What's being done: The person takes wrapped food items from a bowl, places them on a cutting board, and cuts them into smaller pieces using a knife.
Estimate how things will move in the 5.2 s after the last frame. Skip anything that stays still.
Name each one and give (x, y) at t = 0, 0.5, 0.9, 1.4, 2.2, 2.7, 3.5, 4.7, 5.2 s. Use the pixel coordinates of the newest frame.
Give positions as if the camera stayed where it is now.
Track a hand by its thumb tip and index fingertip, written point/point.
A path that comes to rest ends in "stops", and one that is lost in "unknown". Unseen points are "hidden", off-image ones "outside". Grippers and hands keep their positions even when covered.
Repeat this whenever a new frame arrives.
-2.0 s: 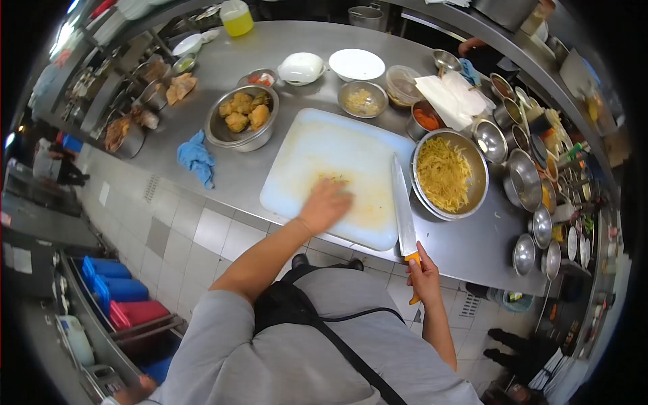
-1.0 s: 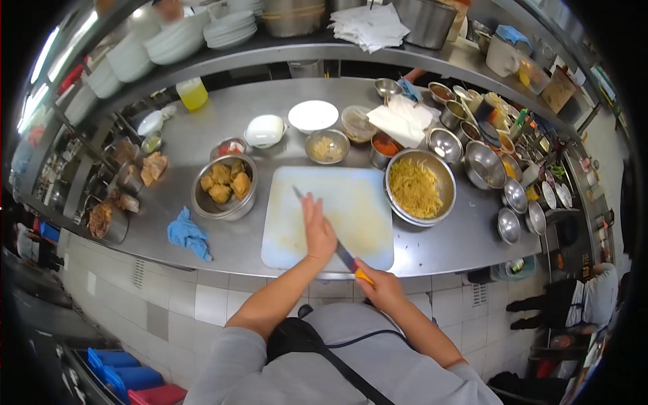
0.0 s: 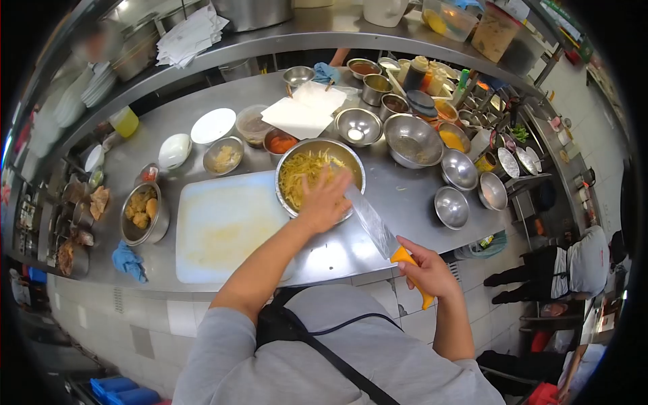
chef's knife with orange handle: (383, 236) (373, 207) (375, 233) (260, 255) (259, 261) (267, 263) (274, 266) (280, 264) (249, 260)
golden-brown food lump: (152, 208) (152, 208) (152, 208) (152, 208) (145, 215) (209, 237) stops
left hand: (353, 204)/(351, 177) (371, 239)/(379, 213) (284, 212)/(291, 199) (155, 211)/(148, 209) (138, 201)/(154, 201) (215, 240)/(218, 236) (203, 236)/(202, 234) (207, 237)/(209, 227) (208, 235)/(208, 230)
right hand: (399, 262)/(395, 236) (408, 253)/(411, 220) (379, 272)/(385, 248) (285, 300)/(287, 279) (272, 304)/(280, 284) (288, 304)/(292, 282) (300, 304)/(303, 282) (301, 305)/(306, 285) (279, 300)/(277, 275)

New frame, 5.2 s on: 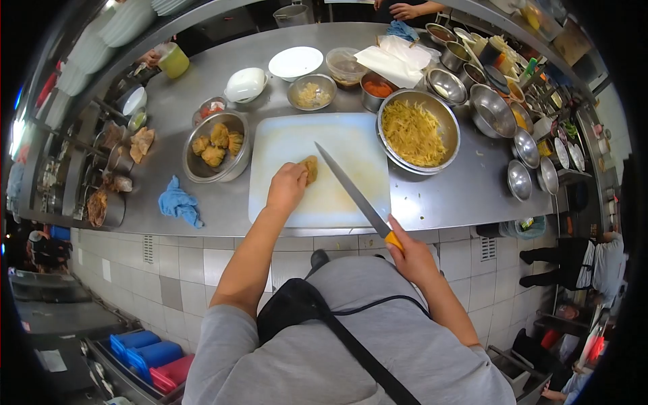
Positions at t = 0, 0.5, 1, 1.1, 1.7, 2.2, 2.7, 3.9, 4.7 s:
chef's knife with orange handle: (359, 199) (357, 202) (387, 233) (390, 224) (379, 219) (362, 216) (360, 215) (350, 212) (374, 213)
golden-brown food lump: (308, 169) (329, 176) (337, 181) (339, 191) (336, 193) (331, 196) (340, 198) (347, 196) (347, 196)
left hand: (306, 170)/(306, 165) (325, 172)/(326, 168) (320, 182)/(323, 177) (322, 184)/(325, 179) (331, 190)/(329, 182) (323, 194)/(320, 191) (335, 200)/(332, 198) (302, 175)/(304, 173) (321, 192)/(319, 191)
right hand: (389, 245)/(391, 217) (384, 243)/(380, 216) (418, 273)/(415, 247) (419, 270)/(418, 244) (408, 264)/(408, 238) (396, 260)/(392, 232) (393, 263)/(390, 235) (382, 254)/(379, 229) (400, 261)/(401, 237)

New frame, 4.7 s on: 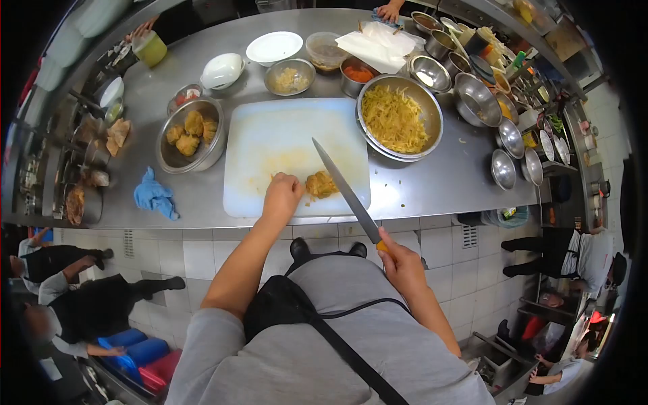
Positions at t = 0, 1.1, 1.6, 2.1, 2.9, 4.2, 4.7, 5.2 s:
chef's knife with orange handle: (353, 201) (371, 193) (351, 196) (360, 211) (337, 189) (383, 184) (372, 188) (366, 187)
golden-brown food lump: (322, 184) (341, 178) (345, 176) (345, 176) (345, 176) (343, 177) (334, 173) (337, 175)
small brown food trimmings: hidden hidden hidden (334, 182) hidden (271, 182) stops
left hand: (297, 180)/(296, 179) (330, 175)/(326, 174) (331, 182)/(329, 181) (328, 181)/(326, 179) (322, 187)/(320, 182) (347, 168)/(344, 166) (322, 168)/(322, 167) (327, 174)/(332, 164)
right hand: (381, 251)/(381, 227) (391, 247)/(394, 222) (385, 251)/(380, 227) (391, 262)/(384, 238) (365, 232)/(359, 209) (395, 235)/(403, 210) (390, 239)/(395, 213) (386, 236)/(390, 211)

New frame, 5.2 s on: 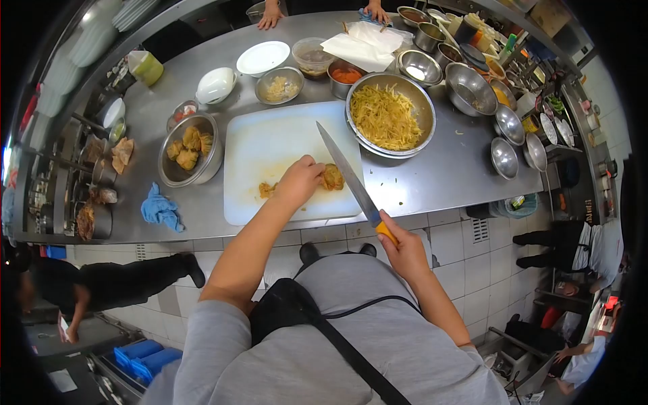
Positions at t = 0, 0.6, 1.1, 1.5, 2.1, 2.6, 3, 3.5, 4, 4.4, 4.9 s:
chef's knife with orange handle: (356, 187) (351, 187) (351, 186) (350, 191) (361, 190) (326, 203) (319, 203) (326, 215) (521, 212) (580, 215) (573, 214)
small brown food trimmings: (266, 189) (266, 189) (266, 189) (266, 189) (275, 190) (282, 191) hidden hidden hidden hidden hidden
left hand: (319, 177)/(324, 167) (324, 177)/(320, 171) (320, 177)/(321, 171) (321, 179)/(319, 177) (310, 206)/(283, 180) (279, 193)/(270, 177) (301, 187)/(279, 169) (295, 172)/(279, 161) (530, 170)/(531, 145) (592, 190)/(599, 178) (575, 182)/(577, 176)
right hand: (380, 235)/(382, 209) (377, 236)/(378, 210) (375, 233)/(377, 207) (371, 238)/(373, 211) (377, 242)/(382, 218) (363, 247)/(359, 225) (341, 241)/(340, 219) (349, 245)/(341, 217) (507, 256)/(526, 232) (567, 243)/(582, 233) (567, 232)/(573, 230)

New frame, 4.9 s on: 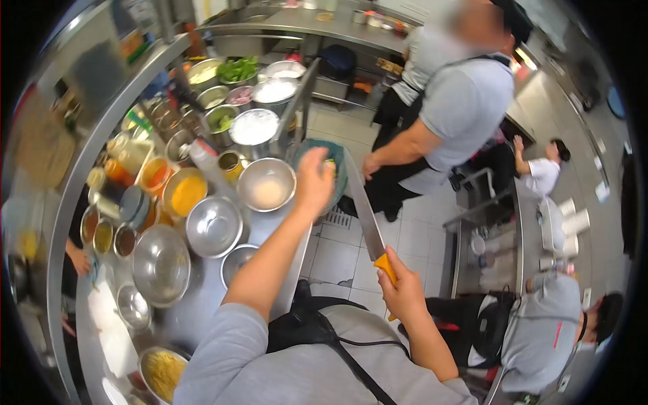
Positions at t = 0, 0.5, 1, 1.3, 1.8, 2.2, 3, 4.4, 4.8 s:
chef's knife with orange handle: (369, 225) (342, 285) outside outside outside outside outside stops
left hand: (331, 164)/(325, 150) (286, 339)/(284, 333) outside outside unknown
right hand: (381, 271)/(388, 244) (367, 318)/(364, 295) outside/(308, 404) outside outside outside outside stops

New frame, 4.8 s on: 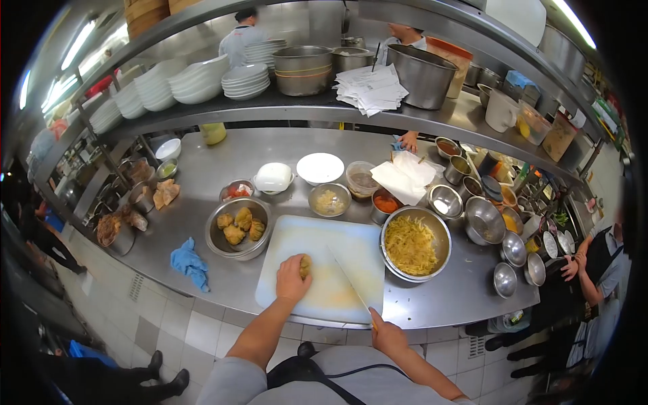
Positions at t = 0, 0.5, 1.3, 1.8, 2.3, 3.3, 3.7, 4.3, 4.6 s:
chef's knife with orange handle: (355, 291) (356, 290) (358, 295) (357, 296) (351, 298) (347, 298) (349, 299) (350, 302) (341, 291)
golden-brown food lump: (303, 266) (321, 283) (320, 287) (325, 286) stops
left hand: (308, 271)/(302, 254) (322, 288)/(322, 269) (321, 292)/(313, 281) (322, 285)/(323, 282) (322, 284)/(327, 277) stops
right hand: (373, 329)/(373, 307) (376, 327)/(374, 306) (382, 327)/(376, 307) (379, 331)/(370, 308) (375, 335)/(366, 314) (378, 334)/(363, 312) (381, 336)/(366, 313) (379, 339)/(366, 316) (370, 328)/(359, 306)

